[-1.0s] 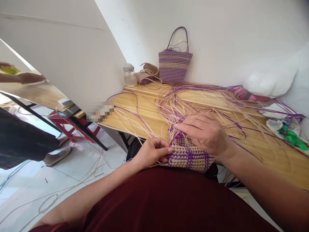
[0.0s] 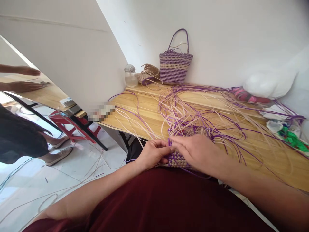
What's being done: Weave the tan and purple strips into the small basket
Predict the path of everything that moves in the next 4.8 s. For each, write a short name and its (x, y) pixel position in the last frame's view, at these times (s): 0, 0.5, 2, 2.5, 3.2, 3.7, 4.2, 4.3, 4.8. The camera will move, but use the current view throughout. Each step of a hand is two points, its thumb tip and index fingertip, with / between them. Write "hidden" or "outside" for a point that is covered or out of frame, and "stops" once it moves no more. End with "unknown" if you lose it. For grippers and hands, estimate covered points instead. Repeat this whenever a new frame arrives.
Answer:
right hand: (175, 146)/(167, 142) (178, 138)/(177, 142) (180, 151)/(189, 158) (185, 156)/(195, 163) (173, 144)/(172, 144) (173, 130)/(176, 131) (180, 146)/(183, 149) (182, 147)/(182, 152) (169, 143)/(171, 144)

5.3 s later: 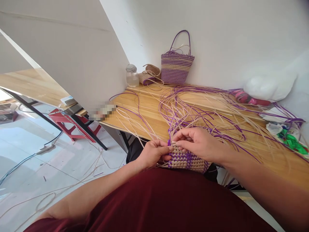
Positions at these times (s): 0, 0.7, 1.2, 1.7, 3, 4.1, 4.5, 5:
unfinished tan and purple woven basket with loose strips: (190, 155) (190, 156) (189, 154) (191, 153) (193, 146) stops
left hand: (175, 147)/(167, 148) (175, 148)/(168, 148) (176, 151)/(170, 150) (175, 149)/(168, 149) (172, 141)/(168, 143) (171, 146)/(166, 149) (171, 150)/(167, 149) (173, 147)/(167, 150)
right hand: (177, 144)/(175, 144) (173, 141)/(173, 141) (159, 139)/(164, 144) unknown

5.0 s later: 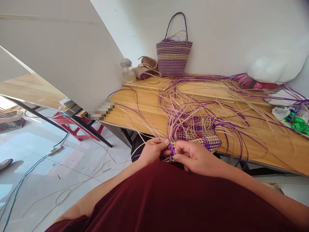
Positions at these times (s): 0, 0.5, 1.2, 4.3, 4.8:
unfinished tan and purple woven basket with loose strips: (193, 137) (190, 144) (192, 143) (177, 134) (180, 133)
left hand: (173, 140)/(168, 143) (172, 138)/(167, 141) (172, 137)/(169, 140) (170, 143)/(181, 136) (172, 145)/(183, 135)
right hand: (174, 156)/(180, 159) (167, 132)/(172, 136) (182, 99)/(183, 106) (203, 84)/(212, 89) (218, 89)/(225, 92)

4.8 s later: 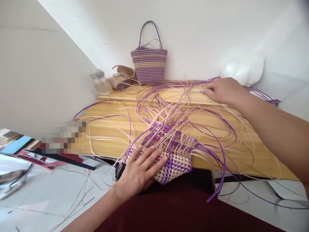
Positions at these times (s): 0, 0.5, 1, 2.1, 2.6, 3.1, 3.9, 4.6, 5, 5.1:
unfinished tan and purple woven basket with loose strips: (163, 155) (162, 156) (160, 156) (159, 154) (160, 156) (161, 154) (167, 161) (171, 164) (167, 166) (168, 167)
left hand: (156, 172)/(166, 159) (159, 176)/(168, 159) (160, 177)/(169, 163) (171, 187)/(177, 161) (165, 187)/(174, 164) (164, 177)/(173, 162) (186, 164)/(186, 155) (200, 168)/(194, 162) (195, 168)/(187, 163) (198, 169)/(190, 164)

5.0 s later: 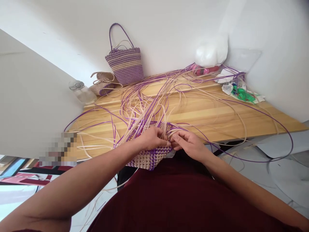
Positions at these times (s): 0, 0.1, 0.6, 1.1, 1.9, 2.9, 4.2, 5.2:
unfinished tan and purple woven basket with loose strips: (149, 150) (148, 150) (150, 151) (149, 152) (147, 152) (146, 153) (142, 155) (139, 156)
right hand: (172, 136)/(171, 142) (172, 132)/(171, 140) (176, 137)/(177, 143) (171, 126)/(170, 129) (172, 145)/(175, 148) (172, 145)/(161, 132) (165, 139)/(169, 145) (170, 142)/(174, 145)

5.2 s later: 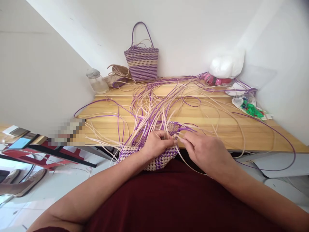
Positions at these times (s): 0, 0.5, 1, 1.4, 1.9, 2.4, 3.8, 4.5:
right hand: (184, 141)/(186, 145) (182, 144)/(183, 150) (177, 137)/(176, 143) (178, 139)/(179, 145) (179, 139)/(183, 146) (186, 146)/(184, 142) (179, 131)/(178, 136) (184, 140)/(182, 143)

